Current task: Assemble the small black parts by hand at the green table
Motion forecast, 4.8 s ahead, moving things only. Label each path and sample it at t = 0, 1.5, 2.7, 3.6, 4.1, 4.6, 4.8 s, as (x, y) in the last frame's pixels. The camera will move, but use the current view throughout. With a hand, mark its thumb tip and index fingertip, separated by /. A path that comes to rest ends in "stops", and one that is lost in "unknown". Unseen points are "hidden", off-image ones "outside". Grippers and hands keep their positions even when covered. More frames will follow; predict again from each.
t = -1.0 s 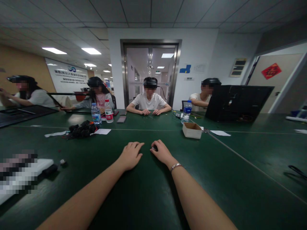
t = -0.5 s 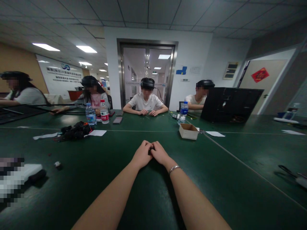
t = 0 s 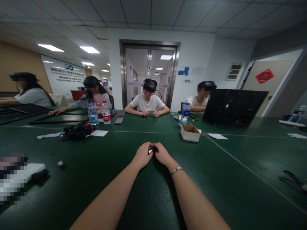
small silver metal connector tip: (150, 151) (148, 145) stops
left hand: (151, 152)/(153, 148) (148, 142)/(148, 145) (149, 145)/(149, 143) (148, 142)/(147, 146) (150, 147)/(148, 141) stops
right hand: (156, 152)/(150, 147) (151, 147)/(150, 142) (153, 143)/(153, 142) (152, 149)/(153, 142) (152, 143)/(153, 143) (151, 145)/(152, 143) (153, 140)/(153, 147)

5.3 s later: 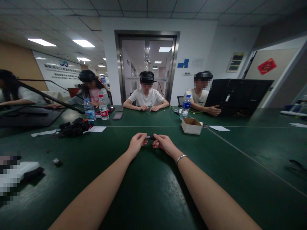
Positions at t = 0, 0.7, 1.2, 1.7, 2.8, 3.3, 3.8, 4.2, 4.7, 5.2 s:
left hand: (147, 134)/(147, 135) (148, 136)/(147, 134) (149, 137)/(147, 134) (148, 135)/(146, 134) (146, 133)/(146, 136) (147, 134)/(146, 135) (149, 140)/(147, 135) (149, 136)/(148, 140) stops

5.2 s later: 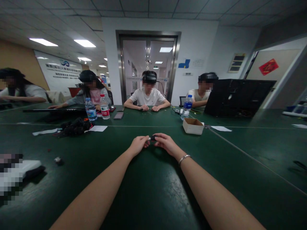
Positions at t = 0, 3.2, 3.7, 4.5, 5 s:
black plastic connector housing: (153, 139) hidden hidden (267, 172) (267, 172)
small silver metal connector tip: (149, 139) hidden hidden (253, 166) (253, 166)
black plastic connector housing: (36, 171) hidden hidden (143, 141) (152, 143)
left hand: (150, 137)/(149, 142) (155, 151)/(157, 152) (155, 152)/(158, 152) (139, 135)/(142, 136) (146, 135)/(147, 136)
right hand: (155, 139)/(154, 136) (247, 157)/(250, 164) (244, 160)/(249, 162) (142, 145)/(142, 143) (150, 146)/(151, 142)

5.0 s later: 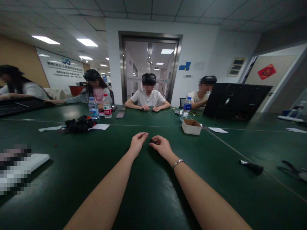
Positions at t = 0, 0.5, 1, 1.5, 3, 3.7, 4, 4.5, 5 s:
left hand: (148, 134)/(148, 135) (148, 137)/(150, 135) (150, 140)/(151, 138) (151, 139)/(151, 138) (151, 137)/(150, 136) (151, 138)/(149, 134) stops
right hand: (151, 144)/(152, 140) (153, 142)/(151, 138) (153, 143)/(152, 138) (153, 143)/(152, 138) (155, 134)/(155, 139) stops

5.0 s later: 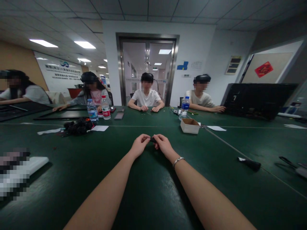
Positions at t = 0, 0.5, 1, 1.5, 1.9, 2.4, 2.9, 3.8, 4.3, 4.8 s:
left hand: (150, 139)/(150, 139) (150, 139)/(150, 137) (151, 139)/(150, 137) (150, 137)/(149, 141) (150, 137)/(149, 140) (150, 137)/(149, 143) (150, 137)/(150, 144) (149, 136)/(149, 145) (150, 135)/(151, 133) (141, 132)/(144, 135)
right hand: (153, 135)/(153, 138) (154, 135)/(153, 138) (153, 135)/(153, 138) (153, 135)/(153, 138) (154, 135)/(153, 138) (153, 136)/(152, 139) (153, 136)/(152, 138) (153, 136)/(152, 138) (155, 134)/(153, 137) (148, 139)/(149, 134)

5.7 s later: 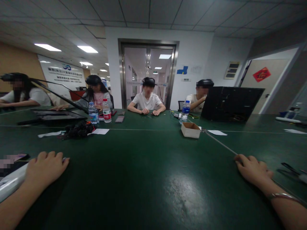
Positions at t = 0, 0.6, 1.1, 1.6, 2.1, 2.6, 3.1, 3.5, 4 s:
black plastic connector housing: hidden hidden (191, 156) (154, 147) (155, 148) (157, 147) stops
small silver metal connector tip: hidden hidden (188, 155) (170, 152) (153, 149) (152, 147) (151, 144) stops
left hand: (69, 158)/(63, 163) (63, 156)/(64, 156) (91, 157)/(94, 150) (151, 150)/(155, 146) (154, 151)/(156, 147) (151, 146)/(153, 143) (151, 145)/(151, 143) stops
right hand: (238, 157)/(234, 160) (218, 156)/(216, 158) (189, 155)/(185, 154) (153, 150)/(151, 141) (158, 148)/(152, 143) (158, 150)/(154, 140) (156, 148)/(152, 141) stops

